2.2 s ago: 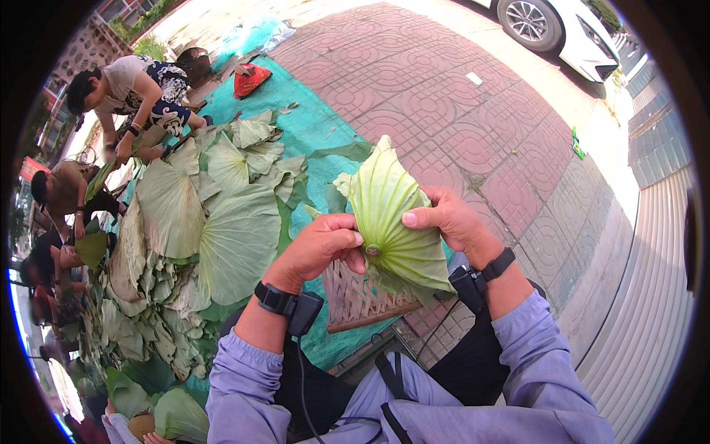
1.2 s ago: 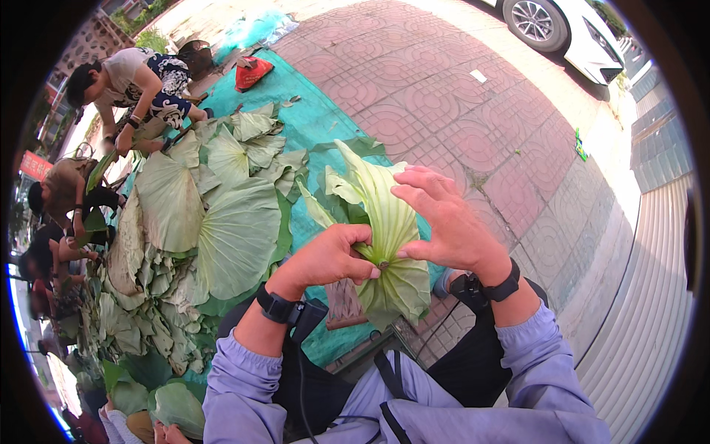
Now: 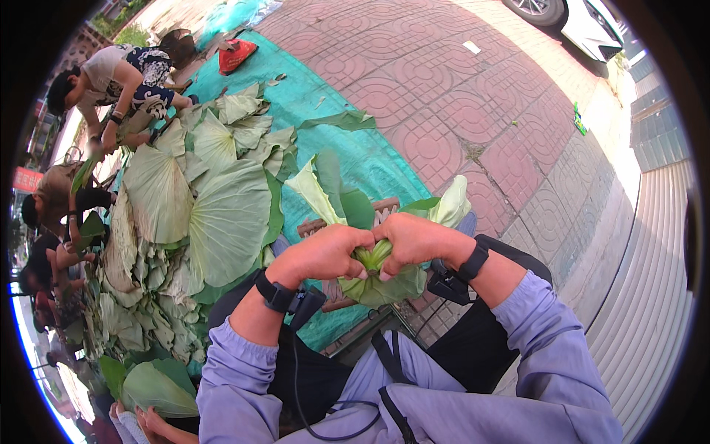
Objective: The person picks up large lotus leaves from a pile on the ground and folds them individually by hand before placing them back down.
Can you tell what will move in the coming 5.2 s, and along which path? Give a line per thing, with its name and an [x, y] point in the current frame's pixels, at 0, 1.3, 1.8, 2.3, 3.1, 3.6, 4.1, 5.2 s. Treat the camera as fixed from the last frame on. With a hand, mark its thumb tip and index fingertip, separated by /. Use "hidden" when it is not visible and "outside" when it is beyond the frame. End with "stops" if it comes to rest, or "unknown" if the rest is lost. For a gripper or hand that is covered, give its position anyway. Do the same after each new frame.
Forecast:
left hand: [375, 283]/[380, 264] [378, 280]/[381, 264] [374, 278]/[379, 261] [377, 272]/[383, 252] [380, 266]/[383, 248] [382, 259]/[384, 244] [381, 254]/[382, 240] [383, 245]/[382, 233]
right hand: [402, 291]/[387, 265] [400, 285]/[387, 254] [392, 283]/[381, 252] [393, 273]/[381, 248] [396, 268]/[384, 245] [397, 260]/[390, 238] [397, 253]/[392, 234] [395, 238]/[393, 217]

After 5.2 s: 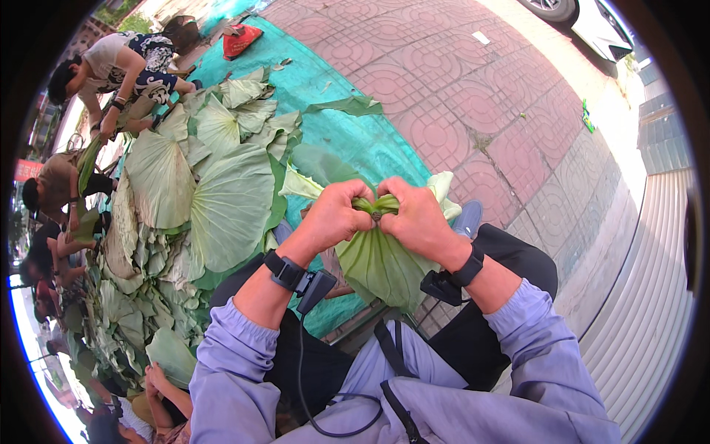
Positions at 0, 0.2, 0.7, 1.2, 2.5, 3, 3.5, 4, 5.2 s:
large pale green lotus leaf: [378, 235] [376, 233] [380, 228] [390, 224] [337, 164] [357, 190] [349, 190] [348, 190] [353, 212]
left hand: [386, 231]/[386, 219] [386, 227]/[384, 215] [382, 228]/[383, 213] [385, 223]/[377, 224] [370, 245]/[375, 211] [373, 246]/[389, 235] [353, 255]/[369, 243] [363, 254]/[381, 244] [366, 178]/[366, 168]
right hand: [399, 224]/[397, 202] [398, 219]/[398, 199] [400, 221]/[393, 197] [392, 215]/[386, 184] [379, 218]/[368, 218] [390, 237]/[379, 229] [403, 252]/[398, 238] [412, 234]/[413, 216] [403, 275]/[407, 238]

